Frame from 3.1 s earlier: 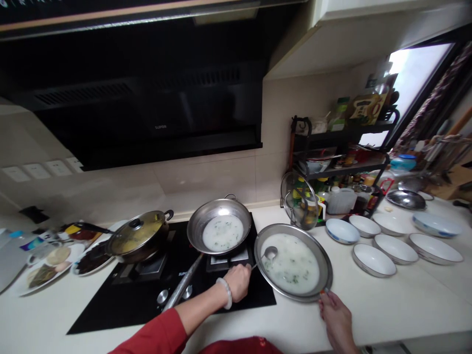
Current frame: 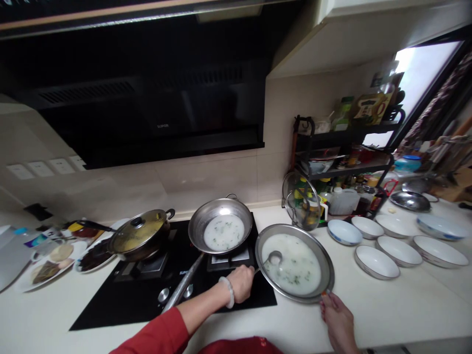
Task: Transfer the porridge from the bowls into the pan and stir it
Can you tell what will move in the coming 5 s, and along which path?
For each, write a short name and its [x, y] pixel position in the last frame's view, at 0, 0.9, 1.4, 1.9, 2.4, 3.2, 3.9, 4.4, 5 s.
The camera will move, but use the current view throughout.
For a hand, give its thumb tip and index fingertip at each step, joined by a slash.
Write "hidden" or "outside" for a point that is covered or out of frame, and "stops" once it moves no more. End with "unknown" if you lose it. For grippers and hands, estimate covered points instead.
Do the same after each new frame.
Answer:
metal ladle: hidden [205, 241] [217, 242] [220, 240] [241, 242] [256, 245] [214, 240] [219, 238] [229, 234]

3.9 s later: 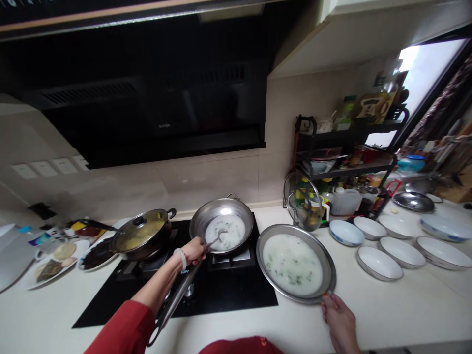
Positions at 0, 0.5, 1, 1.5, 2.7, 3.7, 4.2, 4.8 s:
metal ladle: [215, 240] [220, 238] [230, 234] [258, 258] [211, 236] [217, 238] [237, 240] [272, 263]
left hand: [210, 248]/[208, 251] [212, 244]/[213, 247] [220, 244]/[220, 247] [252, 264]/[250, 271] [202, 247]/[201, 251] [205, 246]/[209, 247] [224, 249]/[226, 252] [258, 289]/[260, 280]

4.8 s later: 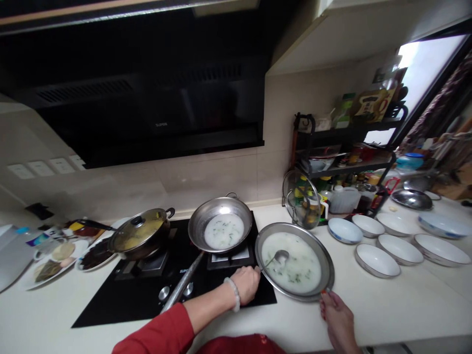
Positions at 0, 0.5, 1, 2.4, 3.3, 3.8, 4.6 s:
metal ladle: [271, 262] [229, 230] [221, 240] [222, 235] [261, 252] [221, 232] [219, 241]
left hand: [257, 287]/[259, 279] [222, 242]/[222, 247] [213, 248]/[214, 251] [213, 243]/[215, 245] [247, 274]/[251, 270] [214, 242]/[212, 247] [208, 248]/[209, 250]

